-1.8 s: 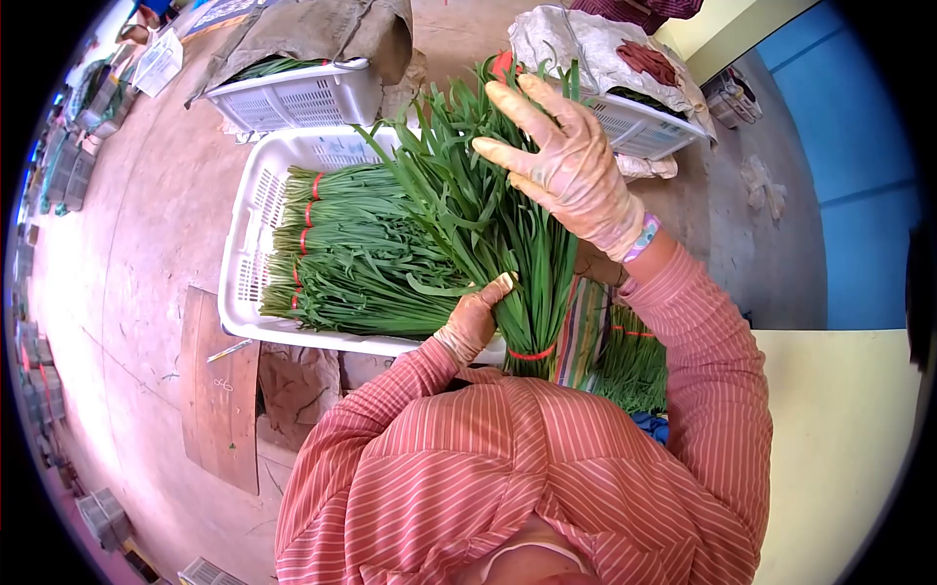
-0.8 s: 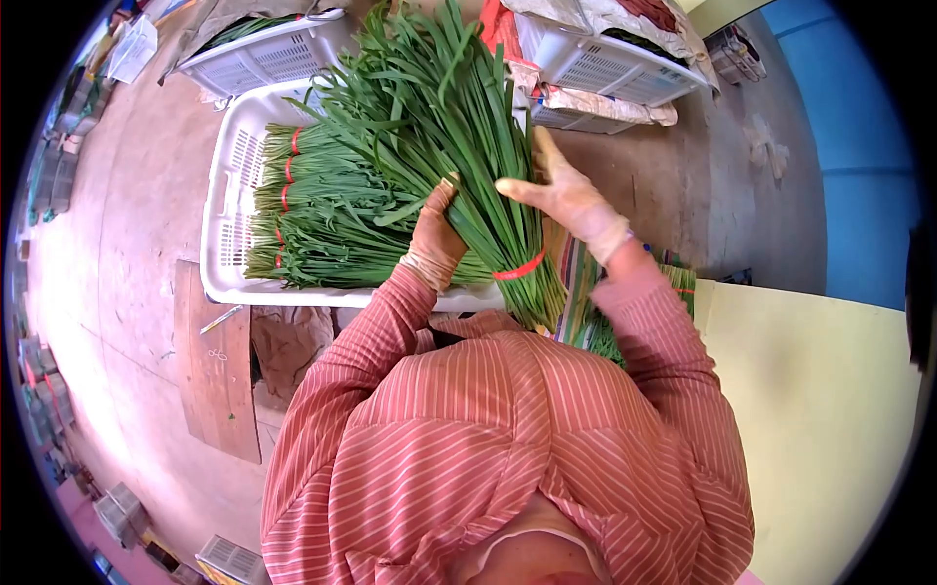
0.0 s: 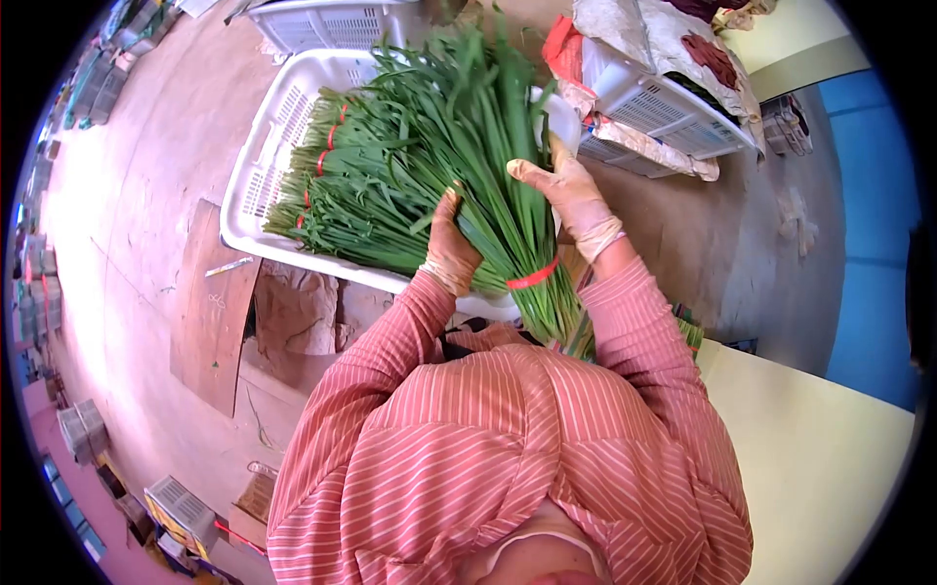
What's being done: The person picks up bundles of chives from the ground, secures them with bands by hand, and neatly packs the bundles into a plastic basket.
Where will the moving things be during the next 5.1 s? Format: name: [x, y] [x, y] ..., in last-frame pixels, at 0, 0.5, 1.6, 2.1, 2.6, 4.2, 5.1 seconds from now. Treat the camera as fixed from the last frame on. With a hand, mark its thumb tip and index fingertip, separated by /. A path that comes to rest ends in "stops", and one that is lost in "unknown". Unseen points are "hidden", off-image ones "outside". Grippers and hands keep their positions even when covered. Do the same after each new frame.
chive bundle with red band: [490, 175] [349, 117] [421, 223] [423, 220] [438, 220] hidden [423, 224]
chive bundle with red band: hidden hidden hidden hidden hidden [473, 496] [643, 403]
left hand: [451, 184]/[477, 175] [318, 126]/[348, 109] [424, 209]/[427, 184] [426, 207]/[423, 174] [428, 211]/[431, 179] [554, 238]/[525, 210] [616, 371]/[606, 370]
right hand: [514, 165]/[529, 139] [437, 191]/[441, 106] [485, 265]/[483, 219] [487, 260]/[484, 214] [489, 263]/[488, 228] [453, 478]/[454, 486] [591, 458]/[581, 428]

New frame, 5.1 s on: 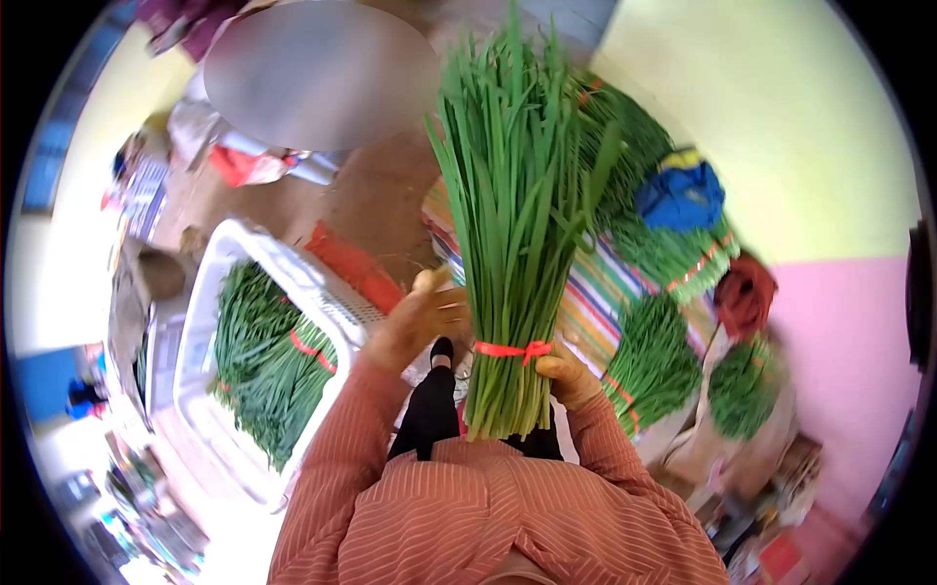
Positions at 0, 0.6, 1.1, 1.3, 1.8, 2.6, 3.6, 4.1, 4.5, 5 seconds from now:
chive bundle with red band: [512, 241] [376, 250] [313, 299] [281, 351] [272, 301] [335, 334] [243, 310] [227, 288] [239, 245] [224, 237]
left hand: [429, 280]/[456, 273] [397, 308]/[387, 277] [307, 306]/[327, 271] [266, 294]/[288, 258] [266, 378]/[310, 297] [346, 364]/[359, 335] [268, 353]/[279, 334] [248, 336]/[253, 332] [256, 295]/[270, 277] [233, 279]/[250, 261]
right hand: [540, 364]/[503, 347] [380, 291]/[391, 226] [385, 337]/[385, 226] [407, 445]/[396, 361] [400, 447]/[362, 308] [363, 373]/[373, 303] [192, 308]/[146, 276] [151, 284]/[157, 269] [170, 229]/[170, 212] [143, 226]/[141, 222]

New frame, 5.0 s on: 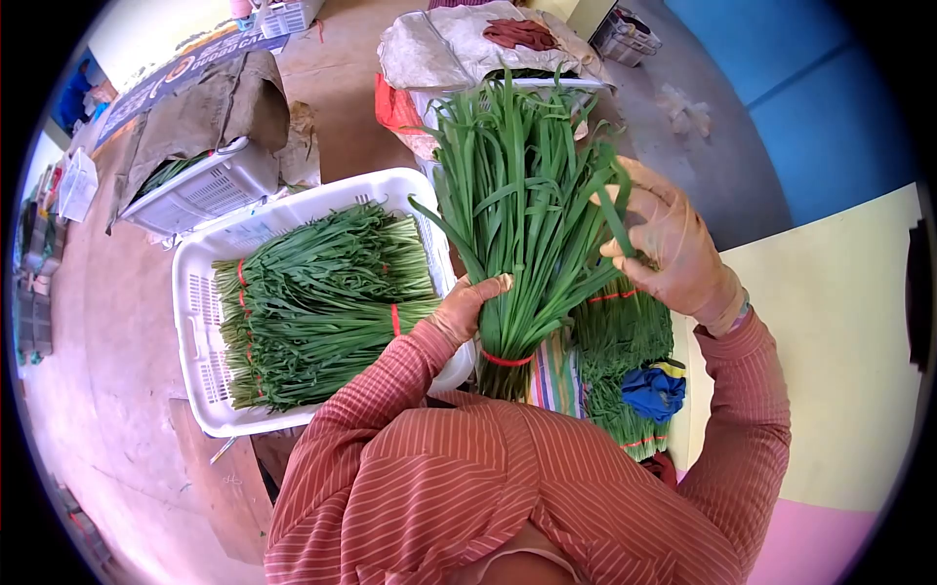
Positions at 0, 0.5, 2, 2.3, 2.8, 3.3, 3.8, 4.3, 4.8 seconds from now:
chive bundle with red band: [520, 241] [516, 243] [478, 181] [521, 128] [384, 174] [382, 197] [372, 166] [383, 137] [378, 161]
left hand: [507, 278]/[516, 274] [504, 287]/[507, 279] [433, 195]/[513, 211] [468, 237]/[392, 110] [315, 145]/[347, 121] [285, 175]/[319, 154] [305, 136]/[325, 119] [326, 97]/[351, 84] [388, 154]/[372, 116]
right hand: [625, 252]/[631, 253] [575, 163]/[576, 122] [536, 160]/[567, 121] [481, 134]/[558, 64] [469, 271]/[475, 148] [488, 206]/[471, 159] [409, 239]/[447, 107] [437, 166]/[438, 93] [412, 207]/[448, 84]

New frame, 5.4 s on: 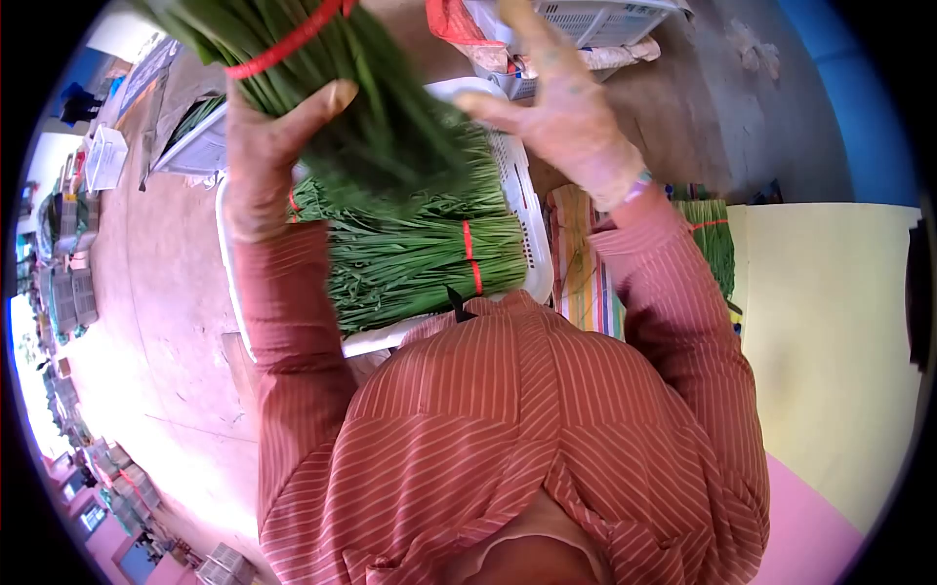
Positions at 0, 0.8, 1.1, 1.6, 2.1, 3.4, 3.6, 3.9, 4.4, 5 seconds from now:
chive bundle with red band: [337, 88] [403, 199] [404, 203] [400, 213] [422, 212] hidden hidden hidden hidden [403, 226]
chive bundle with red band: hidden hidden hidden hidden hidden [600, 425] [596, 427] [601, 425] [641, 392] [696, 317]
left hand: [350, 87]/[305, 29] [431, 219]/[445, 173] [437, 220]/[437, 170] [421, 223]/[407, 179] [421, 228]/[411, 185] [540, 237]/[497, 226] [583, 292]/[549, 279] [543, 244]/[501, 233] [522, 249]/[504, 228] [686, 306]/[686, 297]
right hand: [477, 99]/outside [489, 205]/[489, 155] [477, 217]/[455, 171] [479, 222]/[462, 185] [462, 215]/[450, 184] [569, 430]/[577, 445] [566, 425]/[580, 440] [570, 428]/[581, 439] [611, 419]/[598, 408] [672, 421]/[672, 366]

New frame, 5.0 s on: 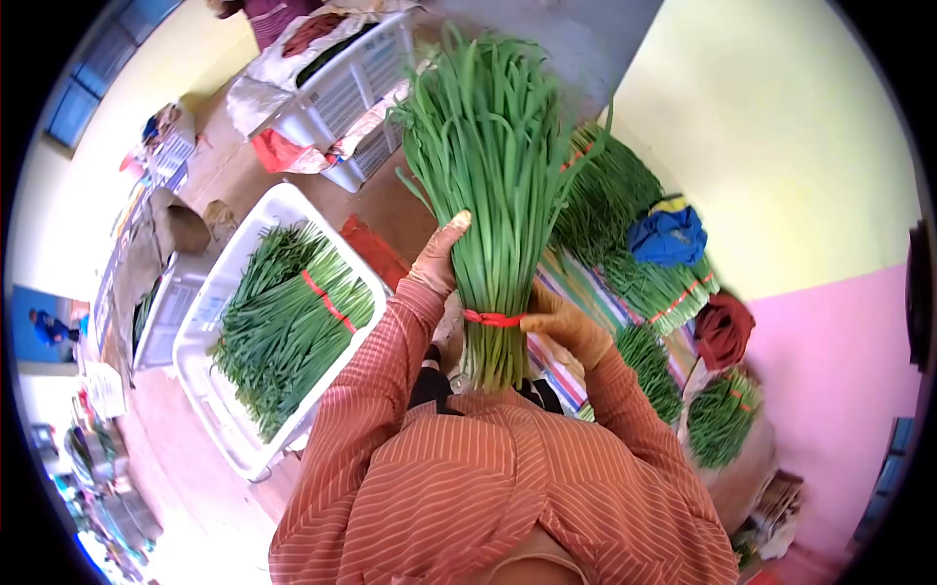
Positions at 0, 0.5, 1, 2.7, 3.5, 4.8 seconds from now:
chive bundle with red band: [493, 212] [449, 195] [425, 196] [423, 216] [292, 239] [232, 304]
left hand: [457, 212]/[480, 207] [461, 251]/[451, 223] [420, 235]/[427, 224] [428, 272]/[431, 255] [258, 268]/[273, 238] [225, 307]/[224, 281]
right hand: [522, 324]/[498, 274] [465, 218]/[471, 198] [450, 193]/[451, 178] [375, 119]/[358, 109] [420, 272]/[386, 193] [260, 248]/[246, 246]

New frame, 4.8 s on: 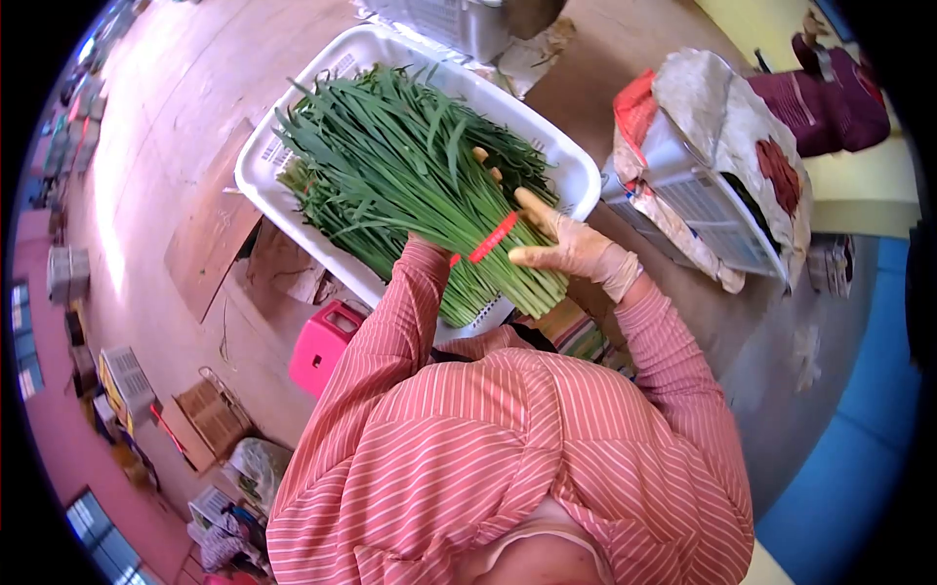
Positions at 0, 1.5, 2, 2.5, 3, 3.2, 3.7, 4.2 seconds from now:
chive bundle with red band: [436, 196] [436, 196] [436, 196] [436, 196] [436, 196] [436, 196] [446, 195] [450, 212]
chive bundle with red band: [432, 190] [432, 180] [443, 183] [429, 186] [466, 138] [471, 149] [485, 90] [471, 160]
left hand: [428, 165]/[466, 147] [459, 185]/[491, 176] [467, 203]/[493, 197] [473, 191]/[461, 155] [395, 164]/[416, 167] [450, 214]/[457, 216] [469, 179]/[462, 173] [452, 191]/[443, 167]
right hand: [513, 259]/[519, 190] [441, 155]/[464, 153] [601, 98]/[601, 77] [472, 276]/[504, 185] [492, 191]/[495, 153] [503, 196]/[503, 180] [511, 134]/[508, 110] [502, 198]/[500, 168]

